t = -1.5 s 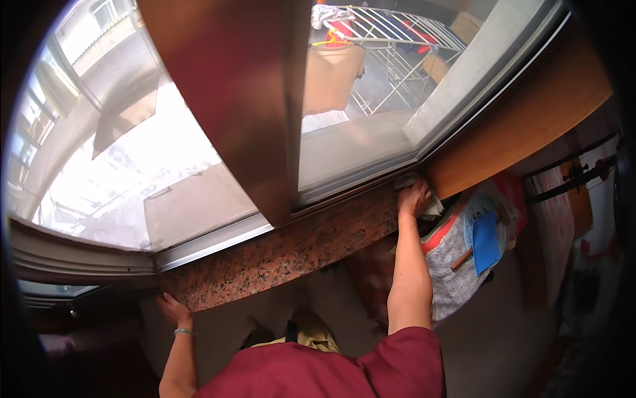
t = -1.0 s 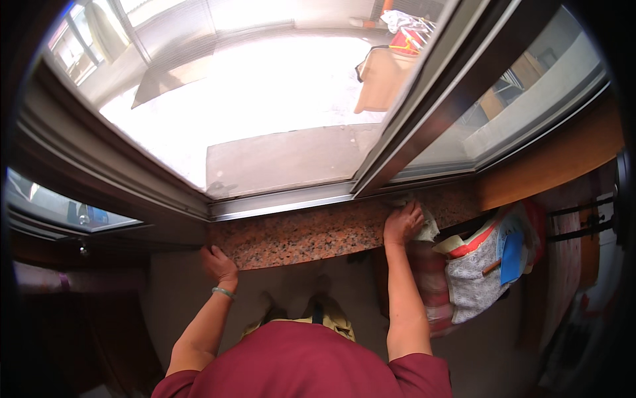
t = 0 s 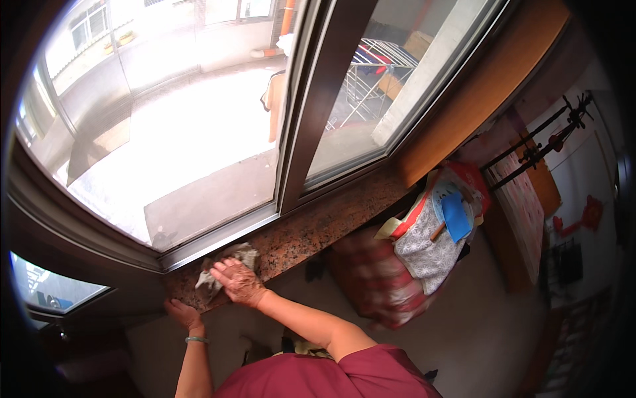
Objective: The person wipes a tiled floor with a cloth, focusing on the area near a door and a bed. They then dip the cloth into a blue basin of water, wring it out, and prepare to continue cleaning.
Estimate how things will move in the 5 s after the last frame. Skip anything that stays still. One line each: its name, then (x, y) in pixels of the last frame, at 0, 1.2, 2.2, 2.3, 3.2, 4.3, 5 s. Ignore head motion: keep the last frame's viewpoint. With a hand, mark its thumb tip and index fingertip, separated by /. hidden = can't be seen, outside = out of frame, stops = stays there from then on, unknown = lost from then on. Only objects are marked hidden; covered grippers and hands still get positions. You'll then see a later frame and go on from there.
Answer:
grey-green cleaning cloth: (228, 266) (329, 220) (294, 235) (289, 241) (236, 273) (204, 283) (186, 287)
left hand: (173, 298)/(168, 296) (240, 362)/(244, 363) outside outside outside outside outside
right hand: (226, 284)/(214, 270) (317, 220)/(325, 209) (282, 239)/(288, 223) (278, 245)/(282, 228) (230, 276)/(230, 260) (197, 282)/(201, 272) (185, 299)/(188, 295)

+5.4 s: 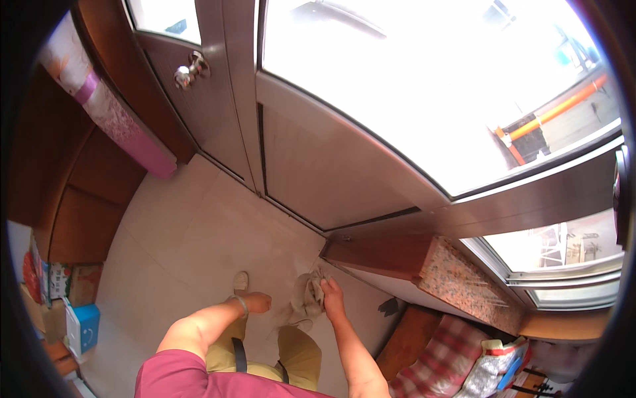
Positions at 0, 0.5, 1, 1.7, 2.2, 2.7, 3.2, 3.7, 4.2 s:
grey-green cleaning cloth: (309, 297) (310, 247) (307, 231) (237, 226) (215, 185) (261, 206) (303, 238) (203, 238) (233, 230)
left hand: (266, 308)/(264, 309) (292, 252)/(290, 251) (298, 226)/(297, 229) (228, 218)/(232, 216) (223, 195)/(217, 187) (271, 220)/(271, 210) (303, 238)/(308, 232) (202, 245)/(201, 241) (240, 237)/(234, 228)
right hand: (322, 279)/(318, 278) (315, 241)/(313, 242) (311, 225)/(310, 230) (284, 249)/(286, 246) (282, 277)/(284, 268) (281, 279)/(283, 268) (282, 280)/(284, 268) (283, 279)/(284, 269) (280, 274)/(281, 267)

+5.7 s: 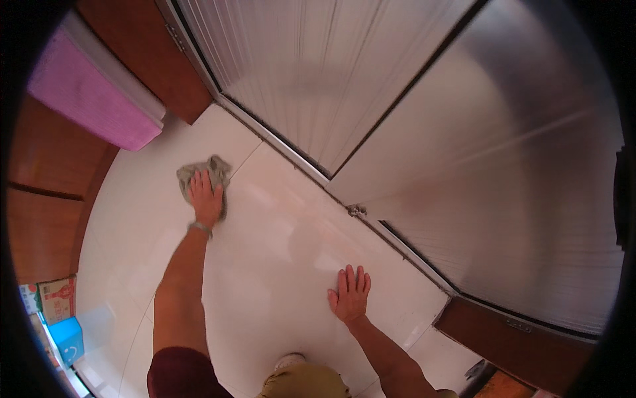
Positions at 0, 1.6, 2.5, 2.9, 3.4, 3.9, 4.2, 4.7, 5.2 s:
grey-green cleaning cloth: (205, 179) (419, 296) (420, 278) (405, 325) (346, 241) (361, 311) (404, 339) (468, 369) (405, 358)
left hand: (219, 186)/(204, 171) (423, 309)/(439, 300) (410, 275)/(427, 266) (399, 333)/(416, 329) (339, 244)/(353, 229) (362, 318)/(368, 306) (409, 341)/(412, 327) (477, 371)/(479, 353) (382, 361)/(378, 344)
right hand: (332, 290)/(343, 272) outside outside/(385, 397) outside/(375, 396) (378, 392)/(378, 390) (370, 381)/(370, 379) (377, 380)/(376, 379) (437, 375)/(438, 372) (431, 355)/(429, 347)

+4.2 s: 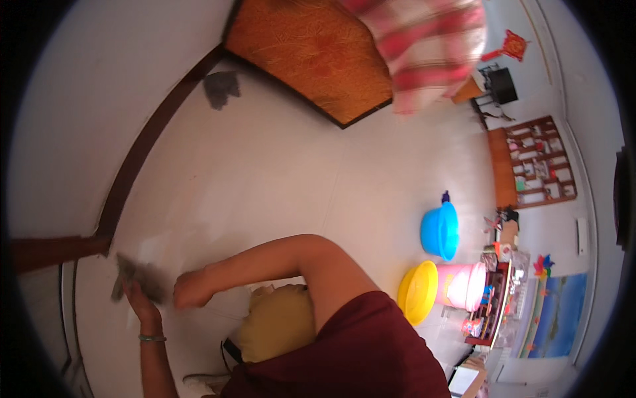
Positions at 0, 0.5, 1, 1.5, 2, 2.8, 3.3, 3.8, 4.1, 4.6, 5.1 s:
grey-green cleaning cloth: (137, 279) (68, 311) (123, 324) (138, 303) (135, 292) (189, 221) (343, 174) (262, 152) (159, 208) (143, 230) (250, 160)
left hand: (134, 278)/(125, 269) (56, 336)/(52, 311) (127, 361)/(126, 347) (162, 355)/(161, 351) (149, 340)/(146, 334) (159, 256)/(156, 252) (90, 221)/(92, 215) (108, 286)/(104, 267) (184, 347)/(174, 319) (155, 326)/(143, 298) (144, 292)/(139, 278)
right hand: (190, 304)/(189, 304) (154, 236)/(150, 235) (110, 292)/(111, 283) (150, 332)/(129, 314) (153, 321)/(134, 309) (195, 250)/(181, 230) (332, 183)/(338, 170) (276, 140)/(270, 140) (159, 229)/(152, 209) (144, 252)/(130, 241) (238, 172)/(239, 153)

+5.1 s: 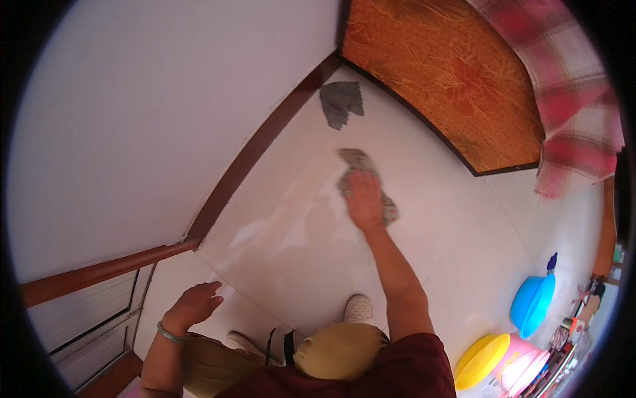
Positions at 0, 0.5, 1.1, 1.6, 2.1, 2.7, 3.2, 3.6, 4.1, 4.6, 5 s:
grey-green cleaning cloth: (364, 185) (440, 202) (251, 211) (312, 151) (253, 232) (207, 270) (216, 266) (212, 256) (218, 263) (219, 261) (214, 257)
left hand: (220, 301)/(218, 285) (232, 317)/(233, 297) (218, 320)/(217, 301) (222, 322)/(221, 302) (240, 379)/(240, 360) outside/(197, 392) (183, 375)/(175, 354) (179, 367)/(171, 342) (179, 323)/(179, 304) (186, 283)/(182, 272) (214, 254)/(200, 243)
right hand: (348, 196)/(353, 175) (442, 194)/(439, 188) (245, 234)/(236, 223) (297, 163)/(295, 149) (254, 259)/(241, 252) (209, 283)/(198, 271) (220, 285)/(211, 272) (215, 270)/(205, 256) (215, 275)/(207, 261) (216, 281)/(208, 267) (237, 286)/(224, 276)

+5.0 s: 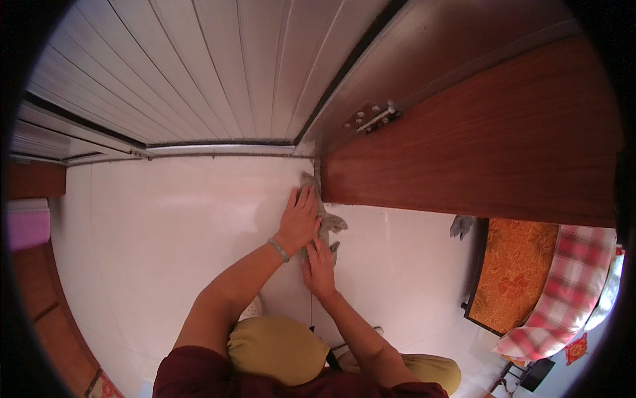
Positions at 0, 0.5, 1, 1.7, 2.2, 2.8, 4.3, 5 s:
grey-green cleaning cloth: (318, 219) (317, 212) (309, 226) (307, 230) (314, 219) (315, 218) (231, 202) (303, 216)
left hand: (320, 217)/(317, 194) (314, 216)/(315, 194) (302, 243)/(301, 218) (295, 244)/(299, 221) (308, 219)/(311, 195) (311, 224)/(310, 199) (223, 231)/(219, 213) (263, 207)/(273, 190)
right hand: (308, 259)/(309, 242) (302, 262)/(305, 238) (305, 269)/(304, 245) (299, 267)/(303, 243) (305, 269)/(309, 248) (315, 262)/(322, 241) (221, 221)/(213, 195) (303, 233)/(296, 209)

